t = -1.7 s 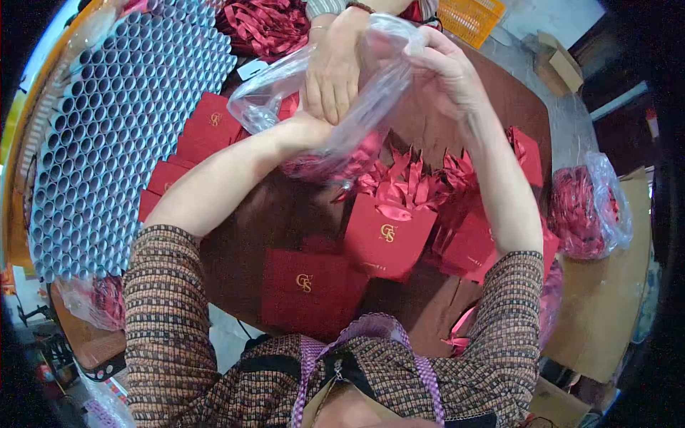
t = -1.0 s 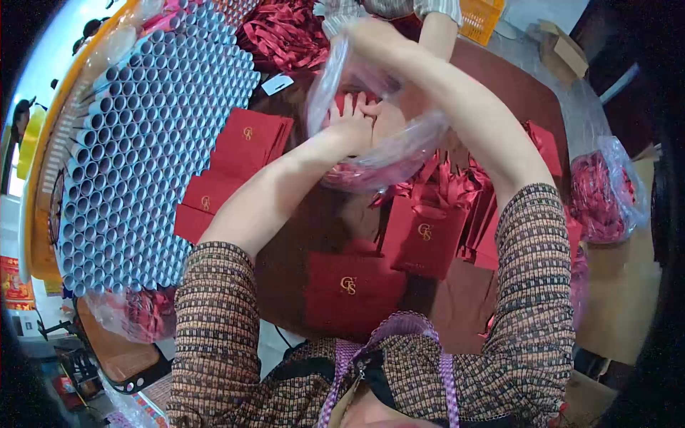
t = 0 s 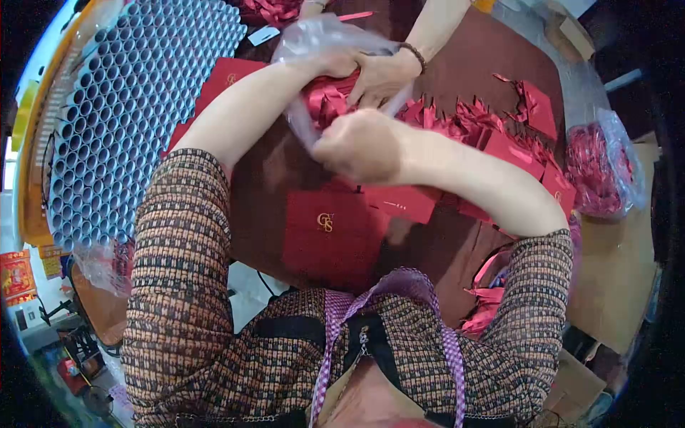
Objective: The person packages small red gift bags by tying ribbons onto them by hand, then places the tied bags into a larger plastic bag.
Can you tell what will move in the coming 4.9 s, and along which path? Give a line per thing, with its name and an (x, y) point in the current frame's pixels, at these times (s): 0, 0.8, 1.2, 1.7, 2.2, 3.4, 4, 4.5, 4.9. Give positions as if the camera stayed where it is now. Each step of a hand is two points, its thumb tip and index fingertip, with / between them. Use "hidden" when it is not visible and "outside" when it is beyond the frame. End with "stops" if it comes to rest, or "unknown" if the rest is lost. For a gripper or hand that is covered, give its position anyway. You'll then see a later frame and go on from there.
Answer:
clear plastic bag of red gift bags: (340, 91) (329, 77) (325, 67) (333, 58) (315, 59) (333, 68) (315, 55) stops
left hand: (356, 62)/(355, 53) (328, 47)/(332, 45) (327, 44)/(322, 40) (347, 54)/(342, 45) (250, 90)/(263, 89) (296, 62)/(261, 44) (245, 46)/(236, 29) (303, 292)/(312, 283) (208, 288)/(210, 281)
right hand: (343, 160)/(340, 152) (358, 50)/(344, 25) (345, 4)/(343, 1) outside outside (326, 110)/(316, 108) (334, 18)/(319, 5) (359, 89)/(341, 80) (370, 244)/(353, 210)

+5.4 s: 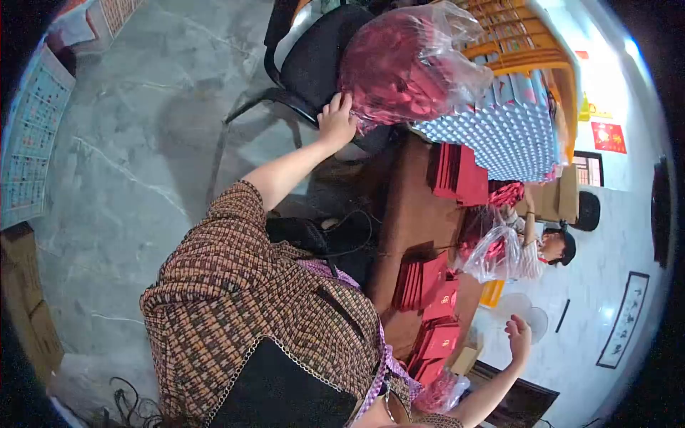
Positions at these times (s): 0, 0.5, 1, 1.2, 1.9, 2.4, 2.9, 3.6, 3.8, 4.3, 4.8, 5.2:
clear plastic bag of red gift bags: (490, 251) (490, 251) (492, 252) (484, 246) (481, 229) (481, 230) (476, 231) (478, 229) (480, 232) (480, 237) (475, 235) (481, 239)
left hand: (352, 119)/(347, 94) (354, 130)/(359, 107) (509, 246)/(520, 227) (515, 236)/(513, 227) (526, 199)/(523, 201) (508, 256)/(508, 256) (486, 241)/(485, 235) (479, 247)/(484, 237) (478, 246)/(483, 237) (478, 249)/(480, 236) (476, 248)/(478, 237) (473, 245)/(476, 237)
right hand: (511, 323)/(511, 316) (509, 332)/(507, 329) (506, 276)/(509, 269) (512, 245)/(516, 238) (485, 245)/(485, 237) (482, 245)/(481, 237) (485, 246)/(485, 239) (502, 238)/(500, 238) (487, 253)/(487, 252) (478, 275)/(478, 274) (506, 281)/(508, 275) (494, 263)/(493, 257)

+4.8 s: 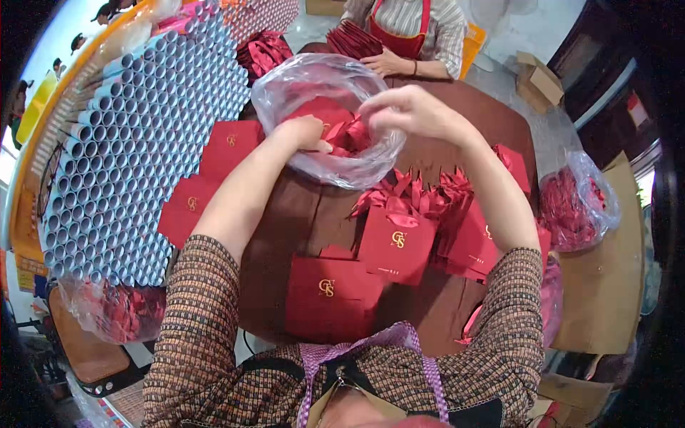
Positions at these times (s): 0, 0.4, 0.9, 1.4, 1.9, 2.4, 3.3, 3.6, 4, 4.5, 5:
clear plastic bag of red gift bags: (329, 121) (328, 120) (329, 122) (327, 124) (328, 126) (338, 147) (337, 135) (336, 135) (331, 147) (318, 140) (322, 151)
left hand: (328, 152)/(315, 137) (326, 152)/(319, 137) (328, 152)/(317, 133) (328, 151)/(320, 130) (330, 145)/(320, 130) (347, 143)/(327, 136) (313, 55)/(313, 69) (313, 91)/(276, 76) (285, 101)/(283, 104) (280, 65)/(279, 71) (298, 139)/(277, 127)
right hand: (375, 127)/(365, 115) (336, 149)/(326, 144) (454, 28)/(437, 18) (364, 135)/(355, 131) (327, 164)/(324, 159) (335, 150)/(338, 151) (347, 149)/(343, 142) (346, 148)/(344, 142) (350, 154)/(353, 155) (356, 157)/(351, 147) (355, 163)/(345, 142)

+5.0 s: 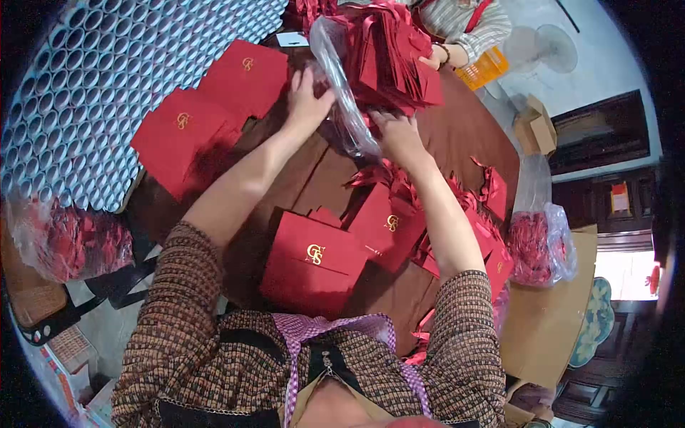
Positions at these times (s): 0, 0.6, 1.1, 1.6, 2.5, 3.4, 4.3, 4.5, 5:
clear plastic bag of red gift bags: (348, 110) (364, 120) (371, 122) (377, 120) (380, 121) (385, 104) (394, 96) (409, 102) (410, 93)
left hand: (327, 88)/(310, 68) (341, 93)/(323, 76) (348, 96)/(333, 78) (348, 100)/(335, 83) (356, 98)/(350, 79) (365, 69)/(362, 82) (475, 33)/(461, 34) (470, 90)/(464, 88) (377, 100)/(428, 76)
right hand: (377, 135)/(373, 111) (402, 162)/(402, 138) (430, 152)/(427, 146) (427, 142)/(420, 141) (465, 130)/(459, 132) (394, 83)/(404, 67) (384, 94)/(370, 74) (372, 92)/(366, 72) (384, 101)/(381, 92)

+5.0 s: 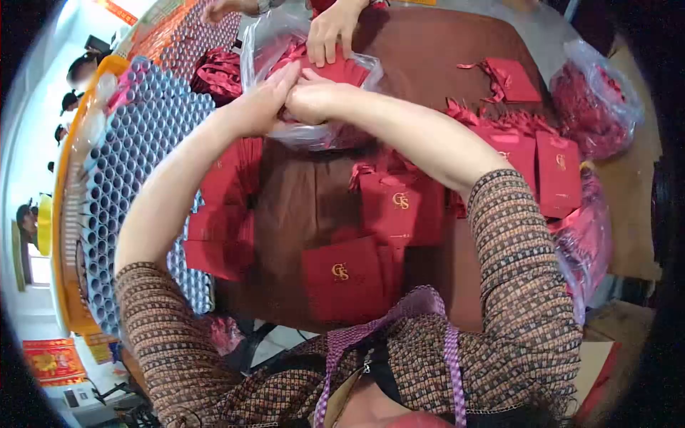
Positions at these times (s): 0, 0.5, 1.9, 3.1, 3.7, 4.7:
clear plastic bag of red gift bags: (310, 88) (319, 87) hidden (329, 78) (327, 78) (294, 91)
left hand: (290, 122)/(302, 66) (305, 127)/(299, 53) unknown
right hand: (299, 115)/(296, 108) (301, 83)/(300, 91) unknown

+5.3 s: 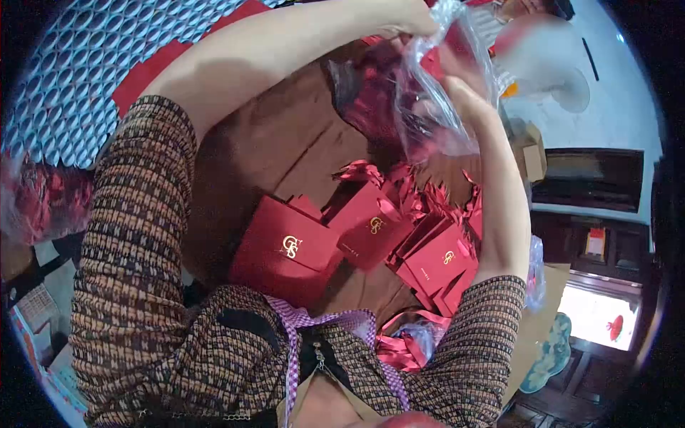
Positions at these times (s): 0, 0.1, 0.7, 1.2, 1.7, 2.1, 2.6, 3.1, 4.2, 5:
clear plastic bag of red gift bags: (412, 96) (411, 92) (409, 91) (412, 97) (416, 108) (433, 116) (416, 120) (418, 122) (423, 115) (406, 111)
left hand: (427, 46)/(412, 38) (434, 33)/(427, 45) (353, 18)/(368, 30) outside/(383, 21) (420, 49)/(419, 54) (463, 137)/(464, 117) (409, 141)/(429, 110) (419, 68)/(428, 70) (499, 103)/(482, 78) (464, 51)/(458, 50)
right hand: (419, 113)/(422, 91) (423, 114)/(421, 97) (423, 139)/(435, 87) (429, 132)/(431, 101) (444, 123)/(443, 99) (443, 132)/(443, 103) (444, 131)/(449, 125) (446, 141)/(445, 137) (447, 134)/(446, 126) (445, 132)/(443, 118)

